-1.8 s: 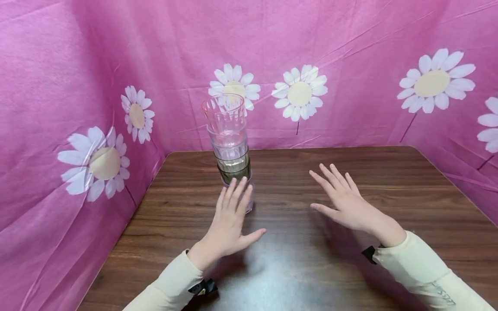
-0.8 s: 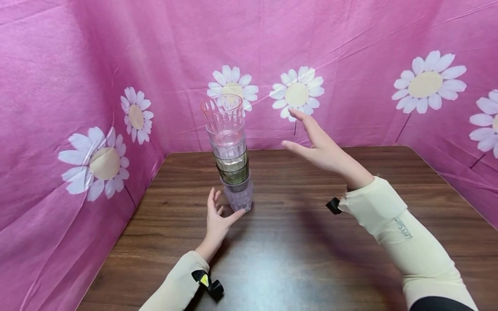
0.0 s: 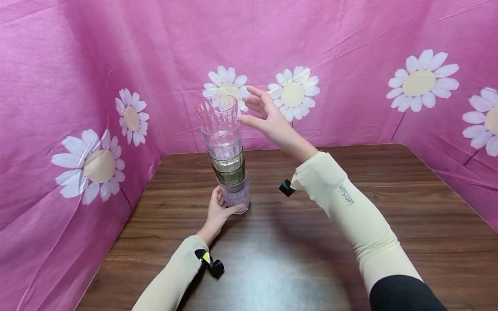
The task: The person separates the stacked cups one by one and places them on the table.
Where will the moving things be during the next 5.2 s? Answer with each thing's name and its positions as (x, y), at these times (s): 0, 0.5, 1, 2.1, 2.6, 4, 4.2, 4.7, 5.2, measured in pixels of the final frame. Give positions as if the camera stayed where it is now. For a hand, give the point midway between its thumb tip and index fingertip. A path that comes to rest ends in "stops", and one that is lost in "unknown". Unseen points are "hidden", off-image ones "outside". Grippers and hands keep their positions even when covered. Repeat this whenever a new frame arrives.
pink transparent cup: (219, 119) (219, 119) (218, 119) (224, 96) (243, 98) (279, 138) (281, 142) (285, 151) (285, 156)
right hand: (247, 100) (234, 98) (228, 104) (239, 82) (260, 83) (294, 129) (295, 134) (298, 145) (297, 150)

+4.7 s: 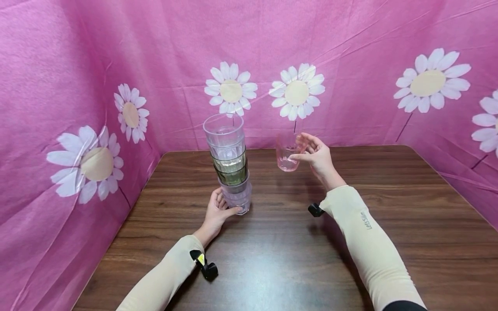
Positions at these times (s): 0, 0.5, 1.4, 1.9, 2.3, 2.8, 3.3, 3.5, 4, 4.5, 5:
right hand: (302, 145) (302, 150) (299, 153) (299, 155) (299, 155) (301, 152) (304, 139) (302, 135) (285, 129) (260, 126) (241, 123)

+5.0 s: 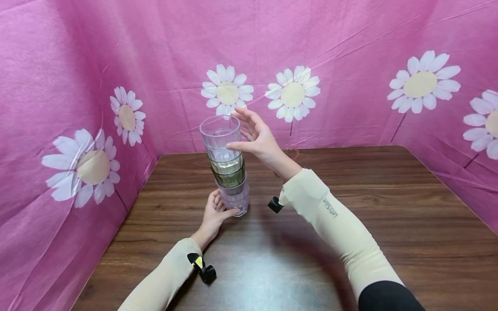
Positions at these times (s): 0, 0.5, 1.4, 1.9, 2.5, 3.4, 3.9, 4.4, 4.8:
pale lavender faceted cup: (222, 140) (222, 139) (222, 136) (222, 134) (227, 120) (247, 116) (266, 124) (274, 141) (277, 151)
right hand: (237, 124) (233, 125) (232, 124) (233, 122) (241, 109) (264, 105) (284, 114) (289, 132) (291, 144)

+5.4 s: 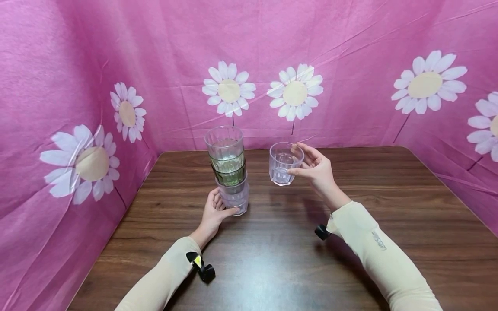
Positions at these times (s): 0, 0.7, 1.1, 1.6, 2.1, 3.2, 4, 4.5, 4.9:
pale lavender faceted cup: (285, 164) (299, 172) (309, 174) (318, 168) (320, 163) (316, 159) stops
right hand: (298, 158) (314, 168) (323, 169) (331, 164) (333, 157) (329, 154) (331, 154) (336, 139) (321, 135)

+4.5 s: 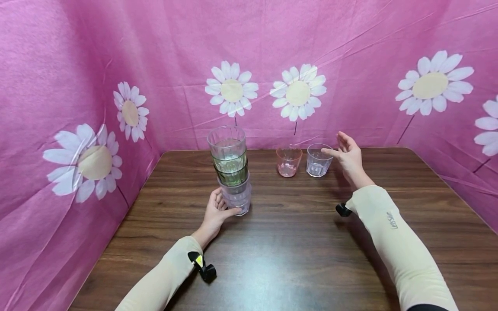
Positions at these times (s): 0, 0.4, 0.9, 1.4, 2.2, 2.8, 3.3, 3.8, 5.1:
clear ribbed cup: (228, 149) (228, 149) (228, 149) (228, 149) (228, 149) (228, 149) (228, 148) (229, 141) (253, 127)
right hand: (339, 140) (324, 135) (297, 138) (268, 140) (240, 135) (237, 139) (237, 139) (238, 133) (268, 117)

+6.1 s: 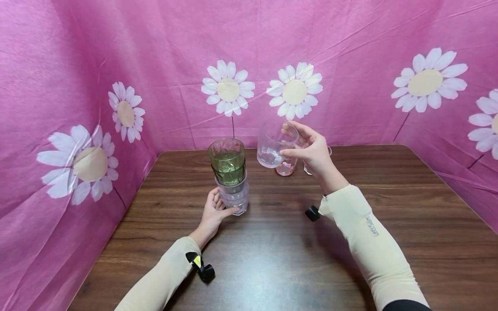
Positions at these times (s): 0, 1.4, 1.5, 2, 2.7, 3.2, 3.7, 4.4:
clear ribbed cup: (275, 144) (310, 172) (313, 173) (328, 175) (344, 171) (352, 166) (350, 162) (346, 159)
right hand: (291, 136) (324, 165) (327, 167) (342, 170) (359, 166) (365, 161) (364, 157) (360, 153)

